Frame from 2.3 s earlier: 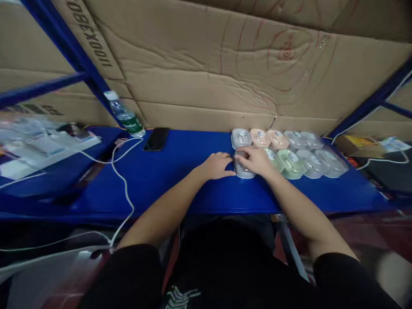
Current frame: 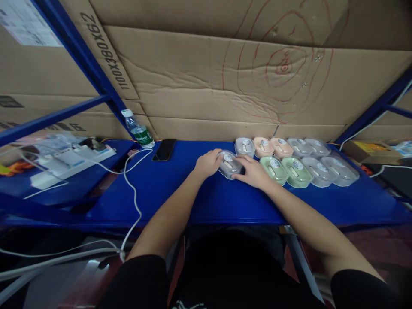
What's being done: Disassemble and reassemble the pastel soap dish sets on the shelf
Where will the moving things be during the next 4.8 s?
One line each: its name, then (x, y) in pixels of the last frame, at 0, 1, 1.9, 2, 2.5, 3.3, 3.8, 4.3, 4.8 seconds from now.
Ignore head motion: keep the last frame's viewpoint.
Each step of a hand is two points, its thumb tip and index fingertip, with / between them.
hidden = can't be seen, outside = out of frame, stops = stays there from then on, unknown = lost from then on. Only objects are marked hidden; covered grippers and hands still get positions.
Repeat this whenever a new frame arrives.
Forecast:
clear soap dish lid: (230, 161) (233, 162) (241, 161) (236, 155) (195, 151) (185, 144) (183, 141) (181, 146) (181, 146)
gray slotted soap dish body: (230, 167) (234, 169) (242, 174) (242, 174) (242, 172) (237, 169) (235, 166) (232, 164) (233, 163)
left hand: (222, 155)/(222, 151) (237, 177)/(239, 164) (240, 165)/(242, 158) (232, 154)/(232, 149) (187, 140)/(180, 137) (195, 152)/(190, 148) (199, 148)/(191, 142) (229, 175)/(230, 153) (228, 172)/(227, 150)
right hand: (233, 176)/(231, 159) (230, 180)/(233, 149) (240, 165)/(239, 149) (240, 165)/(240, 148) (237, 168)/(235, 155) (235, 185)/(231, 174) (237, 176)/(232, 172) (235, 179)/(229, 163) (236, 176)/(234, 154)

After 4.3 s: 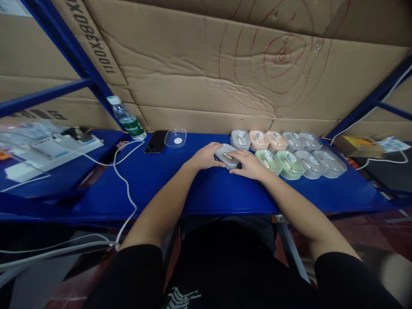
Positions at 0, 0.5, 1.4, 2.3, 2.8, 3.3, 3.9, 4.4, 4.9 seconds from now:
gray slotted soap dish body: (228, 156) (228, 155) (233, 145) (200, 136) (200, 139) (195, 137) stops
cream soap dish base: hidden hidden (229, 160) (227, 158) (226, 158) (226, 158) (221, 150) (217, 143) (214, 141)
left hand: (225, 168)/(226, 146) (223, 165)/(223, 142) (217, 149)/(221, 136) (192, 140)/(183, 132) (197, 138)/(192, 137) (202, 145)/(194, 147) (228, 163)/(227, 161) (217, 153)/(218, 146) (219, 155)/(214, 149)
right hand: (230, 171)/(225, 155) (231, 168)/(229, 147) (239, 151)/(243, 141) (229, 163)/(229, 144) (228, 167)/(225, 152) (238, 170)/(227, 168) (232, 165)/(225, 160) (229, 167)/(223, 162) (241, 155)/(236, 151)

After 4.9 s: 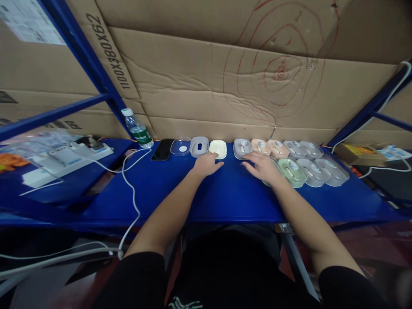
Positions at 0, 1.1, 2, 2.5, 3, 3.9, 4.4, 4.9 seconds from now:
clear soap dish lid: hidden (255, 167) (254, 164) (200, 127) (184, 144) (183, 144) (184, 143) (180, 145)
green slotted soap dish body: (267, 181) (256, 172) (252, 171) (252, 171) (252, 171) (251, 169) (250, 170) (244, 165)
left hand: (223, 163)/(218, 157) (214, 159)/(205, 151) (236, 163)/(246, 160) (201, 140)/(197, 140) (189, 148)/(177, 143) (190, 147)/(179, 146) (190, 145)/(178, 144) (241, 176)/(238, 153)
right hand: (244, 163)/(239, 159) (253, 180)/(249, 155) (267, 155)/(243, 155) (262, 150)/(248, 148) (249, 155)/(248, 153) (247, 161)/(246, 156) (242, 175)/(242, 160) (240, 171)/(240, 155)

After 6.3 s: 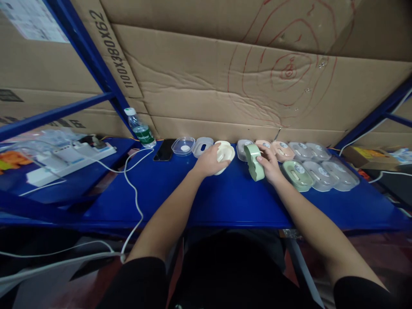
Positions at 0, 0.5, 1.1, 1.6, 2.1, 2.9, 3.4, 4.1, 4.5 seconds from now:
green slotted soap dish body: (254, 162) (239, 146) (222, 126) (204, 143) stops
cream soap dish base: (224, 157) (234, 179) (232, 177) (230, 178) (231, 173) (224, 146) (225, 151) (222, 148) (221, 147)
left hand: (229, 161)/(221, 144) (245, 177)/(243, 159) (218, 146)/(212, 142) (206, 151)/(199, 149) stops

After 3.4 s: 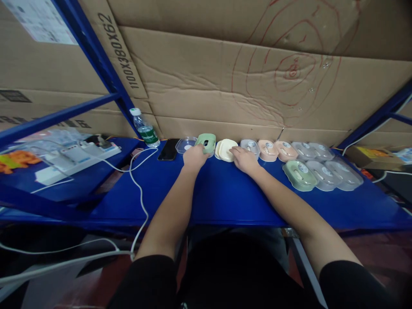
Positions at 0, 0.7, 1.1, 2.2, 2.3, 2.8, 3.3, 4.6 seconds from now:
clear soap dish lid: (250, 147) (250, 147) (250, 147) (247, 148) (246, 149) (249, 159) (246, 159) (179, 132)
gray slotted soap dish body: (251, 150) (251, 150) (251, 150) (246, 152) (245, 152) (249, 163) (245, 168) (245, 168)
left hand: (209, 155)/(203, 151) (209, 154)/(203, 151) (209, 154)/(203, 150) (216, 150)/(211, 147) (221, 152)/(217, 149) (234, 167)/(232, 161) (234, 167)/(235, 154) (188, 139)/(181, 142)
right hand: (234, 156)/(229, 151) (231, 157)/(227, 156) (232, 157)/(228, 156) (243, 155)/(247, 147) (241, 158)/(247, 150) (248, 171)/(249, 149) (250, 161)/(247, 150) (261, 148)/(253, 148)

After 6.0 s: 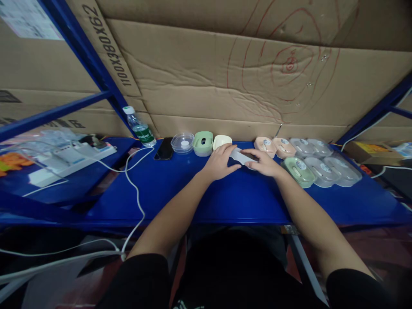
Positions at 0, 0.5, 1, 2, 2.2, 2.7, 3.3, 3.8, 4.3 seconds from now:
gray slotted soap dish body: (242, 158) (241, 156) (246, 147) (249, 154) (248, 157) (246, 149) (203, 137) stops
cream soap dish base: hidden hidden (243, 169) (241, 175) (241, 175) (241, 175) (241, 175) (241, 171) (241, 151)
left hand: (240, 166)/(238, 146) (240, 159)/(230, 141) (243, 170)/(235, 148) (223, 154)/(230, 144) (224, 155)/(234, 144) (229, 159)/(230, 158) (208, 147)/(202, 144) (208, 145)/(200, 137) (244, 173)/(245, 161)
right hand: (245, 164)/(240, 153) (245, 163)/(241, 152) (252, 151)/(249, 151) (267, 135)/(251, 152) (264, 137)/(246, 155) (269, 134)/(248, 152) (240, 167)/(240, 160) (247, 165)/(246, 166) (247, 151)/(250, 151)

